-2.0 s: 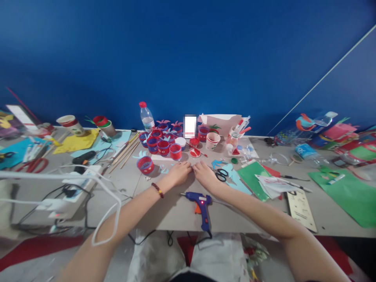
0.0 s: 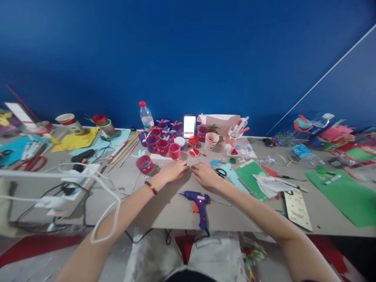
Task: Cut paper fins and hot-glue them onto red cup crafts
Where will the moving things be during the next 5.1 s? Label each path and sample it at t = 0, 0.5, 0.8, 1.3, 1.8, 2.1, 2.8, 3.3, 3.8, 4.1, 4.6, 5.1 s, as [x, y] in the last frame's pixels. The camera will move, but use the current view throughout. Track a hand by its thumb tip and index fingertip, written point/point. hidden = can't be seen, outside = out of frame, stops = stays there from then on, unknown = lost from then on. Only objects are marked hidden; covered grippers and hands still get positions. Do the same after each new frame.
small light blue paper fin: [189, 167] [187, 167] [188, 166] [189, 167] [190, 168] [188, 167] [188, 167] [188, 166] [183, 174] [182, 175] [183, 178] [182, 180]
left hand: [182, 172]/[188, 170] [179, 172]/[187, 170] [180, 173]/[186, 171] [183, 176]/[186, 173] [181, 177]/[186, 175] [181, 177]/[187, 174] [186, 171]/[187, 167] [191, 167]/[190, 167] [186, 175]/[183, 173] [185, 176]/[184, 175] [184, 179]/[185, 178] [184, 180]/[186, 182]
right hand: [197, 175]/[190, 170] [195, 177]/[186, 174] [195, 170]/[187, 165] [195, 172]/[188, 168] [195, 171]/[190, 170] [195, 173]/[189, 168] [191, 169]/[191, 169] [196, 169]/[194, 168] [199, 180]/[192, 176] [197, 181]/[191, 177] [196, 183]/[191, 179] [194, 186]/[189, 181]

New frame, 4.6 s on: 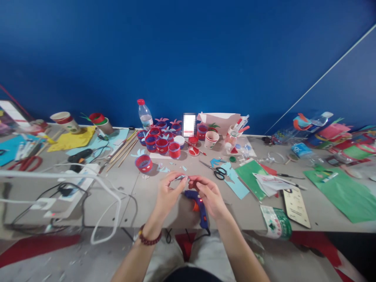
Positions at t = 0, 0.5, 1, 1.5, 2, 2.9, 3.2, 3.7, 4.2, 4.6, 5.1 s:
small light blue paper fin: [183, 178] [183, 180] [181, 182] [181, 180] [182, 180] [189, 182] [186, 182] [185, 181] [183, 183] [183, 182] [189, 185]
left hand: [185, 178]/[186, 178] [185, 180]/[187, 182] [186, 182]/[183, 187] [187, 180]/[184, 182] [190, 181]/[187, 183] [192, 183]/[194, 181] [191, 182]/[191, 181] [187, 181]/[187, 180] [186, 183]/[184, 182] [185, 182]/[185, 182] [186, 186]/[187, 186]
right hand: [197, 183]/[191, 179] [195, 186]/[190, 181] [192, 195]/[188, 184] [192, 194]/[189, 182] [192, 196]/[189, 182] [201, 189]/[196, 182] [200, 189]/[194, 182] [195, 190]/[192, 183] [210, 193]/[211, 192] [209, 194]/[210, 195] [193, 185]/[192, 185]

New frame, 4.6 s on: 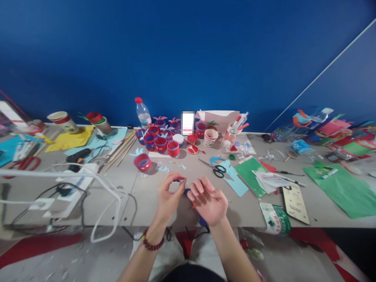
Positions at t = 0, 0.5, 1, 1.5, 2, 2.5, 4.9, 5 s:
light blue paper sheet: [235, 181] [235, 181] [235, 181] [235, 181] [235, 181] [235, 181] [178, 156] [177, 156]
small light blue paper fin: [182, 181] [187, 184] [215, 160] stops
left hand: [184, 181]/[183, 180] [185, 185]/[186, 185] [146, 166]/[131, 156] [151, 166]/[129, 153] [156, 168]/[144, 159] [155, 171]/[155, 171] [179, 155]/[176, 156] [178, 156]/[176, 157]
right hand: [208, 193]/[209, 193] [192, 183]/[191, 183] [215, 162]/[216, 163] [220, 161]/[220, 160] [186, 169]/[184, 163] [196, 172]/[193, 171] unknown

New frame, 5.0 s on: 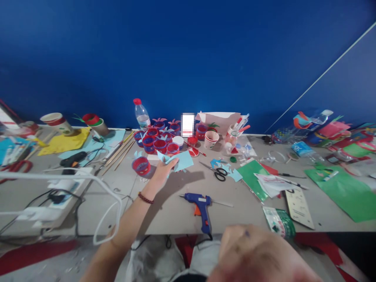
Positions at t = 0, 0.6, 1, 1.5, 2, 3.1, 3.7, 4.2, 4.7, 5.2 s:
black-handled scissors: [216, 172] [217, 171] [218, 172] [221, 170] [212, 159] [200, 171] [201, 169] stops
light blue paper sheet: [179, 161] [165, 229] [175, 200] [188, 160] [183, 160] [185, 159] [187, 160] stops
left hand: [179, 159]/[176, 160] [160, 247]/[163, 234] unknown

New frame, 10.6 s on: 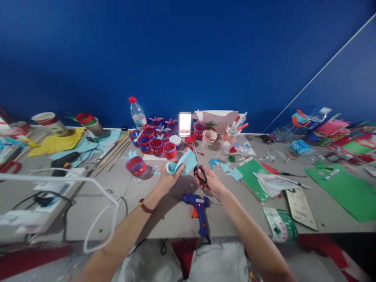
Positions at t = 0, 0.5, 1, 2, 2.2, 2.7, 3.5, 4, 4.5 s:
black-handled scissors: [198, 168] [207, 161] [208, 161] [208, 164] [208, 164] [198, 171] stops
light blue paper sheet: [186, 161] [186, 165] [190, 168] [191, 158] [190, 158] [174, 146] [182, 150] stops
left hand: [184, 164]/[182, 169] [189, 170]/[186, 167] [187, 171]/[186, 161] [191, 172]/[191, 177] [189, 169]/[188, 174] [178, 159]/[177, 162] [183, 164]/[182, 168] stops
right hand: [196, 169]/[198, 174] [197, 170]/[204, 165] [198, 170]/[206, 164] [198, 168]/[205, 167] [197, 168]/[204, 167] [192, 176]/[196, 175] stops

